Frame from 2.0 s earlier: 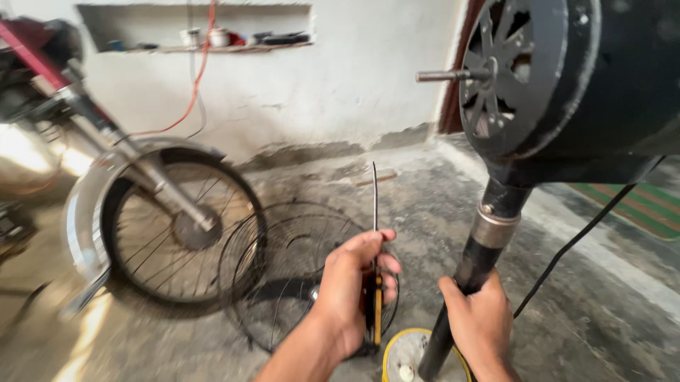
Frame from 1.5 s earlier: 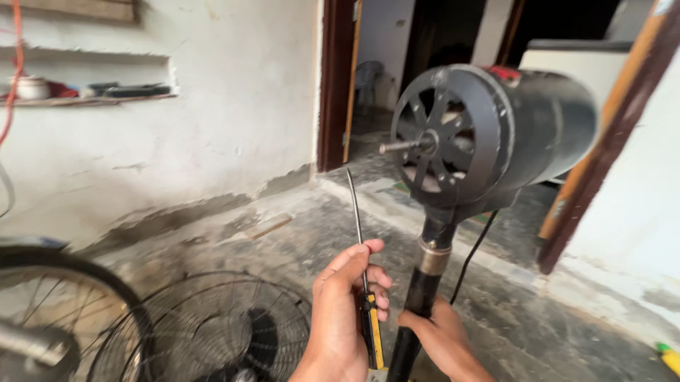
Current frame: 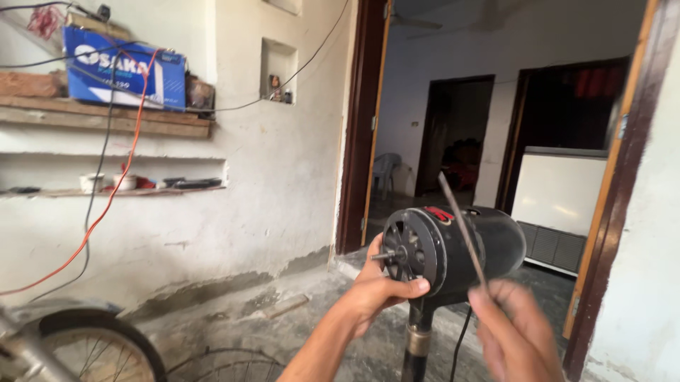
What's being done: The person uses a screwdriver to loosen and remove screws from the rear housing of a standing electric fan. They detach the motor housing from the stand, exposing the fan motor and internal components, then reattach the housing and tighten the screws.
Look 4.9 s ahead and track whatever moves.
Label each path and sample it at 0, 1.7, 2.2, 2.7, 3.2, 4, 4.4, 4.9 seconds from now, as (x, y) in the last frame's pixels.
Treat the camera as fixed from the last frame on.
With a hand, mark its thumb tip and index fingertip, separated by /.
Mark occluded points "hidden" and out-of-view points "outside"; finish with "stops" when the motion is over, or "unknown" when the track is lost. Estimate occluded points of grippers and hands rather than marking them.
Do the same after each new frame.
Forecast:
yellow and black screwdriver: (480, 278) hidden hidden hidden (456, 312) (448, 341) (453, 339) (453, 335)
left hand: (424, 289)/(385, 239) (437, 302)/(420, 221) (449, 306)/(415, 225) (443, 310)/(414, 224) (413, 233)/(431, 222) (417, 234)/(435, 221) stops

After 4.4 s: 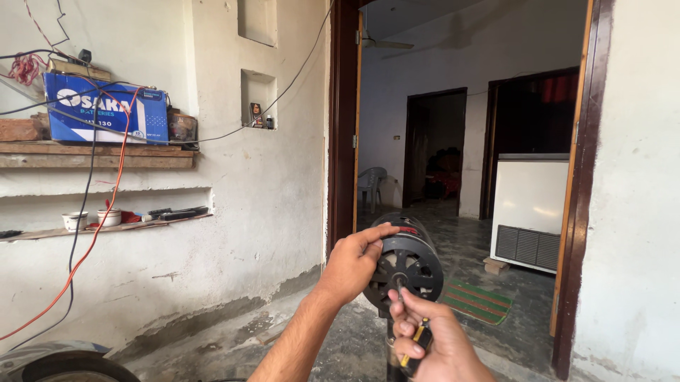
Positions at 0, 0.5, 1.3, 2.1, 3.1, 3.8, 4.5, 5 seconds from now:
black standing fan: (405, 272) (402, 270) (404, 267) (403, 268) (404, 277) (405, 269) (411, 270) (418, 266)
yellow and black screwdriver: (418, 334) (417, 330) (412, 335) (411, 329) (454, 338) (446, 335) (444, 318) (454, 351)
left hand: (379, 243)/(394, 229) (378, 244)/(392, 227) (378, 243)/(394, 227) (379, 243)/(394, 229) (430, 283)/(397, 230) (414, 295)/(393, 227) (379, 295)/(394, 221) (397, 296)/(405, 218)
right hand: (403, 289)/(394, 297) (400, 287)/(391, 296) (401, 285)/(393, 297) (400, 287)/(388, 289) (446, 340)/(429, 335) (451, 342)/(432, 336) (449, 335)/(438, 329) (452, 357)/(438, 360)

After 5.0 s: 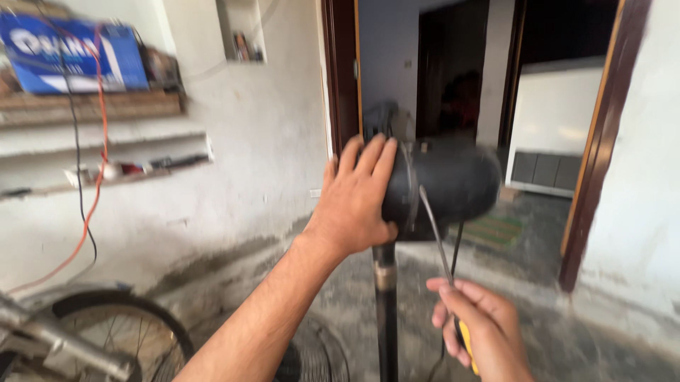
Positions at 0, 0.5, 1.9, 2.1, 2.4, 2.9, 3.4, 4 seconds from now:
black standing fan: (414, 202) outside stops
yellow and black screwdriver: (450, 284) outside outside outside outside outside outside outside
left hand: (386, 232)/(390, 144) (412, 372)/(421, 355) outside outside outside outside outside outside
right hand: (447, 290)/(433, 294) outside outside outside outside outside outside outside

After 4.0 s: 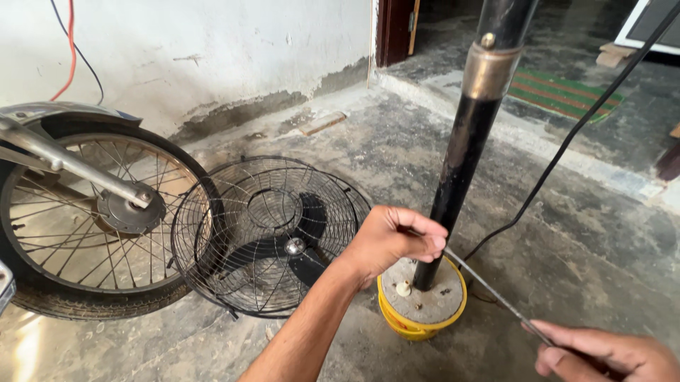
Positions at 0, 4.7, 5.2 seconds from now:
yellow and black screwdriver: (531, 327) hidden (525, 163)
small metal screw: (442, 246) outside outside
left hand: (438, 240)/(443, 233) outside outside

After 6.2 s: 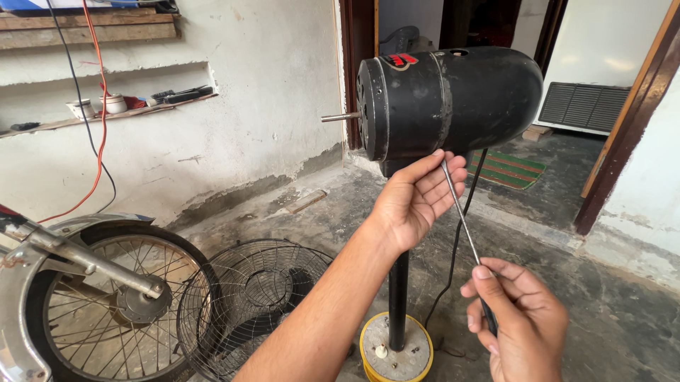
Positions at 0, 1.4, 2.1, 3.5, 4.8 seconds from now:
right hand: (481, 272)/(477, 265) (482, 269)/(481, 263) (492, 264)/(489, 260) (489, 268)/(493, 259) (486, 278)/(502, 276)

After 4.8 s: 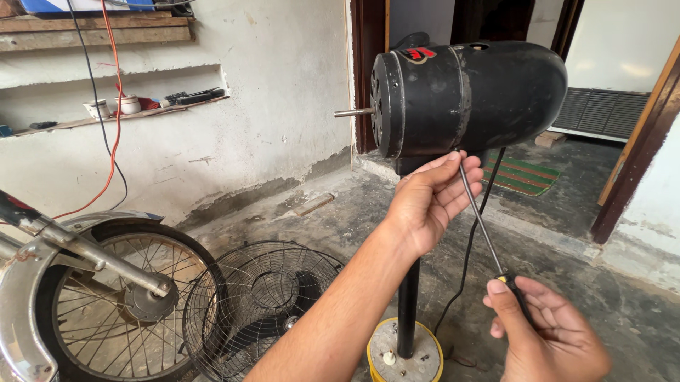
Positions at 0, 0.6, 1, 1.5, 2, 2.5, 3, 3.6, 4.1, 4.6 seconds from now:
left hand: (453, 157)/(463, 154) (464, 170)/(474, 161) (463, 165)/(470, 157) (460, 169)/(468, 159) (460, 163)/(467, 155) (450, 148)/(460, 148) (450, 147)/(459, 147) (458, 148)/(464, 145) stops
right hand: (499, 283)/(516, 282) (488, 286)/(509, 277) (493, 289)/(505, 289) (506, 280)/(506, 275) (510, 287)/(505, 280) (500, 289)/(500, 278) (502, 288)/(508, 285) (502, 292)/(511, 279) (507, 294)/(507, 281) (514, 290)/(508, 278)

